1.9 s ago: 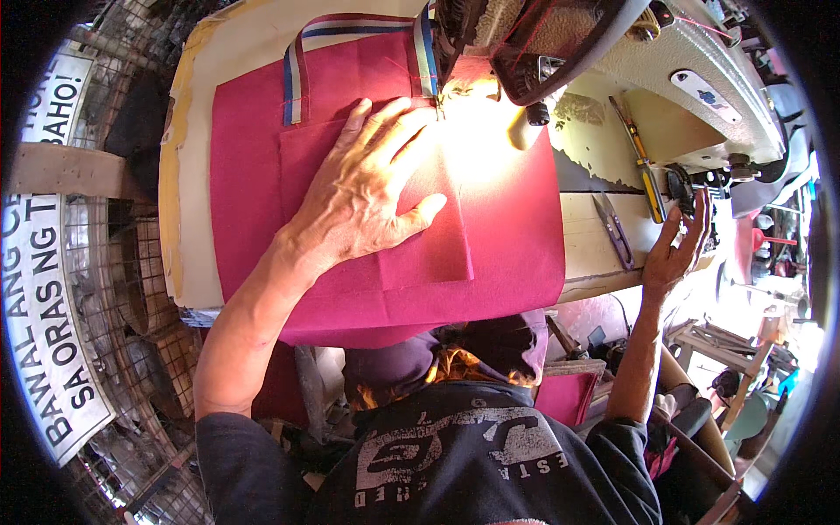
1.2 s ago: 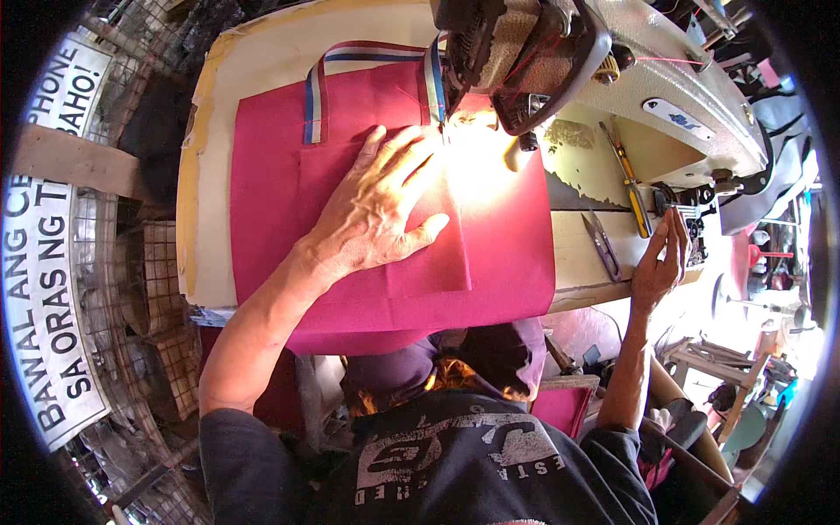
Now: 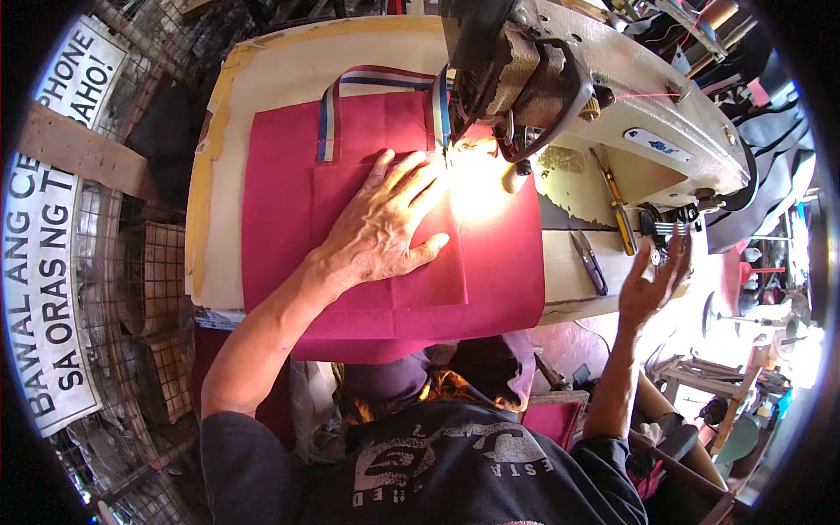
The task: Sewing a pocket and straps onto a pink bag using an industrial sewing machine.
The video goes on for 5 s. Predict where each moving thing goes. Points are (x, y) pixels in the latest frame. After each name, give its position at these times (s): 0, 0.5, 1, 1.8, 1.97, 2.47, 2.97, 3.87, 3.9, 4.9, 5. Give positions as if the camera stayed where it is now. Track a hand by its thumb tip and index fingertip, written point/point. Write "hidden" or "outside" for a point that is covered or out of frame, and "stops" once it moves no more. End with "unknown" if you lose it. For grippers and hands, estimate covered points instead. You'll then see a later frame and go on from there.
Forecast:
pink bag panel with pocket and striped strap: (391, 226) (400, 223) (398, 233) (390, 237) (392, 238) (387, 254) (393, 258) (398, 237) stops
left hand: (442, 238)/(448, 174) (445, 241)/(456, 177) (435, 216)/(448, 172) (420, 198)/(447, 163) (421, 196)/(448, 163) (441, 231)/(452, 166) (379, 255)/(397, 218) (438, 215)/(452, 187) (439, 217)/(452, 188) (437, 224)/(453, 188) (438, 225)/(453, 189)
right hand: (652, 243)/(675, 225) (746, 136)/(746, 121) (662, 222)/(678, 209) (471, 285)/(455, 253) (471, 288)/(458, 255) (467, 289)/(457, 262) unknown

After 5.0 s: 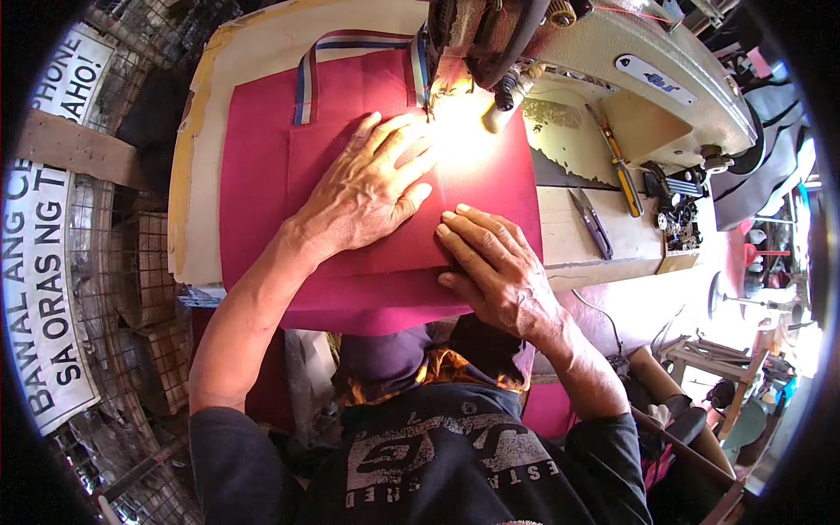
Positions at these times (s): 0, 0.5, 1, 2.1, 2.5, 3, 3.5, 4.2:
pink bag panel with pocket and striped strap: (381, 194) (383, 191) (382, 182) (385, 169) (398, 178) (396, 175) (395, 176) (387, 172)
left hand: (424, 185)/(439, 146) (422, 195)/(443, 159) (422, 179)/(436, 152) (406, 182)/(436, 156) (418, 199)/(438, 176) (378, 153)/(389, 144) (382, 158)/(386, 150) (399, 167)/(395, 159)
right hand: (449, 277)/(444, 230) (459, 292)/(452, 237) (454, 289)/(451, 226) (470, 217)/(473, 168) (478, 207)/(478, 191) (434, 146)/(414, 135) (410, 157)/(398, 149) (419, 153)/(415, 140)

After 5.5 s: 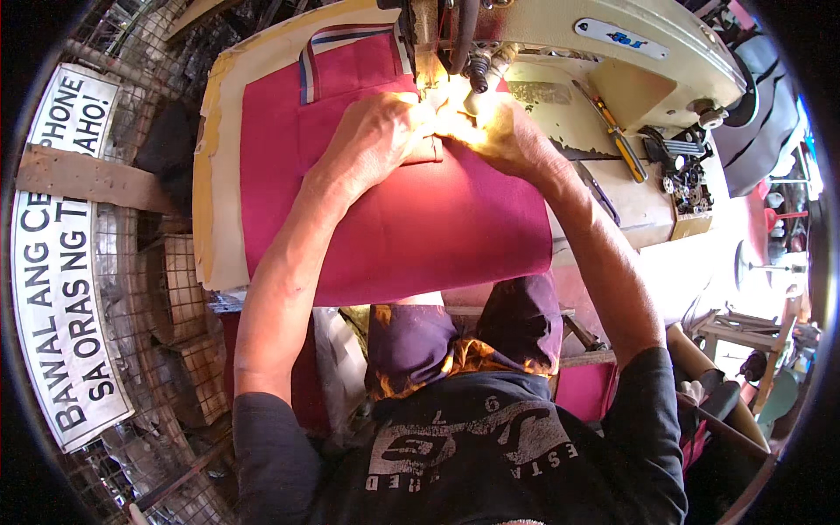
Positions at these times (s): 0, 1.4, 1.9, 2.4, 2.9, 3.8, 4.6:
pink bag panel with pocket and striped strap: (391, 173) (385, 159) (387, 155) (393, 161) (389, 162) (397, 169) (392, 163)
left hand: (437, 142)/(430, 123) (412, 156)/(432, 135) (416, 153)/(426, 139) (429, 146)/(431, 138) (430, 155)/(426, 142) (427, 191)/(434, 180) (423, 186)/(429, 176)
right hand: (448, 131)/(441, 123) (472, 161)/(446, 137) (473, 174)/(444, 144) (469, 147)/(446, 132) (452, 145)/(446, 140) (470, 200)/(466, 180) (455, 196)/(447, 175)

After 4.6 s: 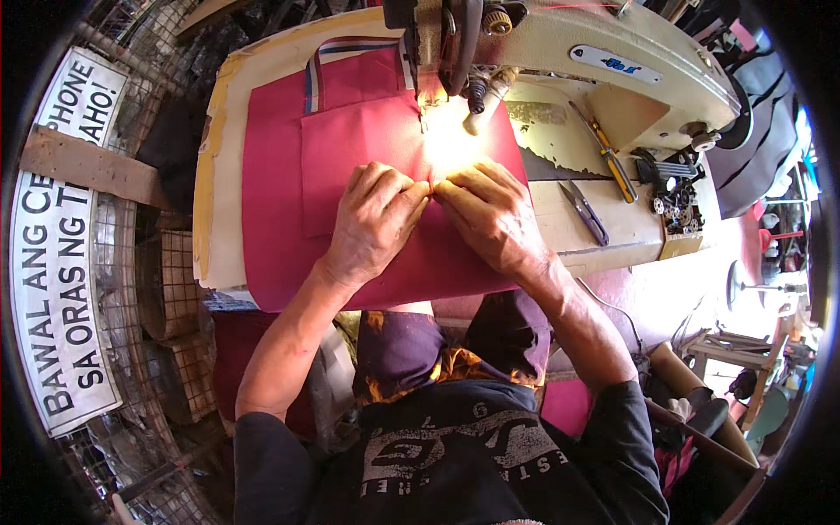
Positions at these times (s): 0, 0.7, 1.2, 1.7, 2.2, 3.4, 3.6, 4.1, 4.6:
left hand: (419, 199)/(425, 190) (417, 192)/(415, 186) (417, 192)/(415, 186) (424, 210)/(429, 199) (349, 221)/(356, 186) (415, 217)/(424, 189) (416, 215)/(431, 195) (418, 225)/(428, 207) (409, 230)/(431, 205)
right hand: (448, 210)/(442, 190) (448, 187)/(430, 174) (437, 195)/(432, 180) (454, 216)/(444, 193) (471, 226)/(448, 196) (471, 237)/(452, 205) (469, 238)/(447, 205) (469, 245)/(449, 205) (471, 230)/(467, 209)

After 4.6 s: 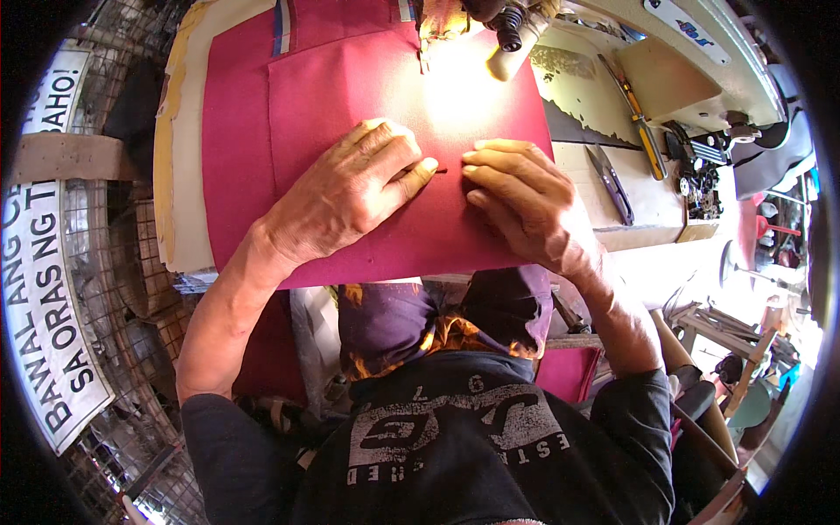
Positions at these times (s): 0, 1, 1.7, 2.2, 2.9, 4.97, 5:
pink bag panel with pocket and striped strap: (373, 136) (369, 124) (367, 105) (368, 93) (365, 88) (383, 116) (381, 118)
black sewing machine handwheel: hidden hidden hidden hidden (771, 91) (772, 128) (772, 128)
left hand: (401, 193)/(429, 164) (406, 212)/(430, 175) (409, 204)/(429, 142) (399, 151)/(425, 88) (400, 142)/(422, 79) (432, 119)/(417, 69) (443, 115)/(422, 70)
right hand: (478, 196)/(475, 171) (470, 222)/(456, 178) (479, 188)/(450, 145) (484, 145)/(467, 122) unknown

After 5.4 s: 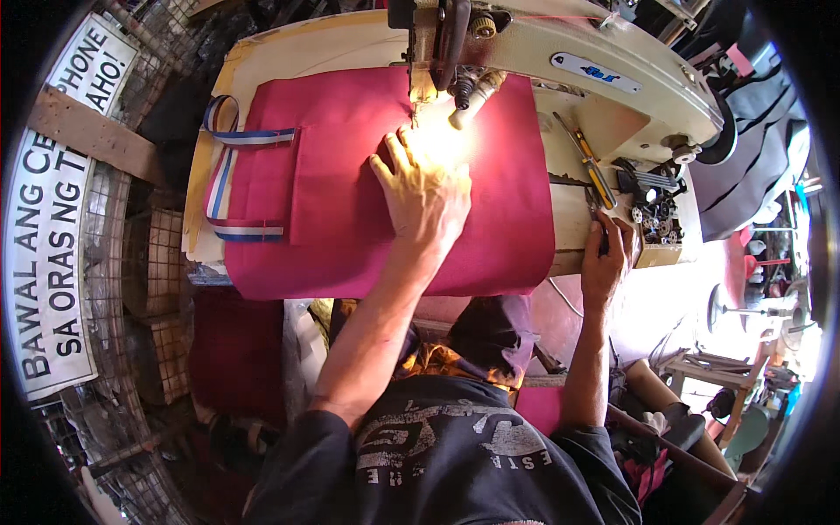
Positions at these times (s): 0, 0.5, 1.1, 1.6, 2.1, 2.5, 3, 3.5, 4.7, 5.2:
pink bag panel with pocket and striped strap: (391, 181) (396, 182) (411, 189) (426, 192) (416, 188) (414, 188) (414, 193) (414, 190) (392, 185) (390, 183)
left hand: (464, 168)/(431, 135) (396, 189)/(404, 158) (430, 244)/(434, 216) (367, 139)/(371, 111) (338, 153)/(361, 137) (333, 155)/(356, 138) (335, 157)/(356, 141) (337, 157)/(356, 138) (348, 170)/(350, 162) (392, 208)/(395, 197)
right hand: (596, 226)/(600, 212) (569, 224)/(577, 205) (483, 237)/(484, 220) (464, 181)/(462, 165) (411, 144)/(393, 140) (406, 144)/(384, 138) (373, 138)/(366, 144) (353, 146)/(346, 143) (399, 149)/(389, 137) (421, 206)/(412, 185)

